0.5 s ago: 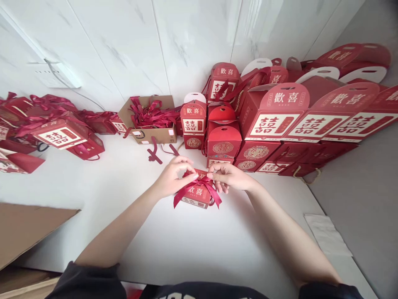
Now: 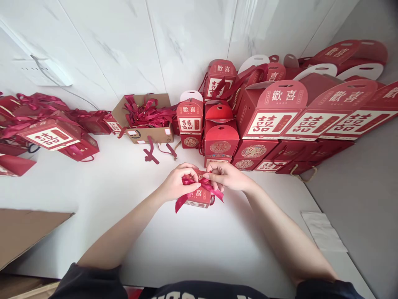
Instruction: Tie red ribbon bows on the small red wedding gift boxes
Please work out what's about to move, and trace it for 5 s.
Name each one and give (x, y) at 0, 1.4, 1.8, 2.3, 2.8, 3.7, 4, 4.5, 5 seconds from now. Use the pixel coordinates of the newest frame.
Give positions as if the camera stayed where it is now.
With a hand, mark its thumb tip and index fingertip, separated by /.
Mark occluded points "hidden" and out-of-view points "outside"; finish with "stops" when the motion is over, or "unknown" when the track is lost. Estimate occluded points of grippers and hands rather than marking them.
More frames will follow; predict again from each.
small red gift box with ribbon bow: (199, 189) (195, 188) (195, 188) (193, 190) stops
left hand: (198, 185)/(197, 183) (189, 181)/(192, 175) (184, 180)/(182, 182) (187, 188)/(180, 184) (188, 188)/(178, 183) (184, 177)/(176, 185) (190, 186)/(176, 182) (189, 188)/(177, 182) (189, 195)/(183, 185)
right hand: (204, 177)/(211, 178) (210, 168)/(214, 175) (211, 192)/(219, 196) (207, 176)/(209, 176) (193, 185)/(194, 185) (210, 167)/(214, 175) (205, 193)/(215, 196) (211, 205)/(212, 206) (207, 174)/(209, 178)

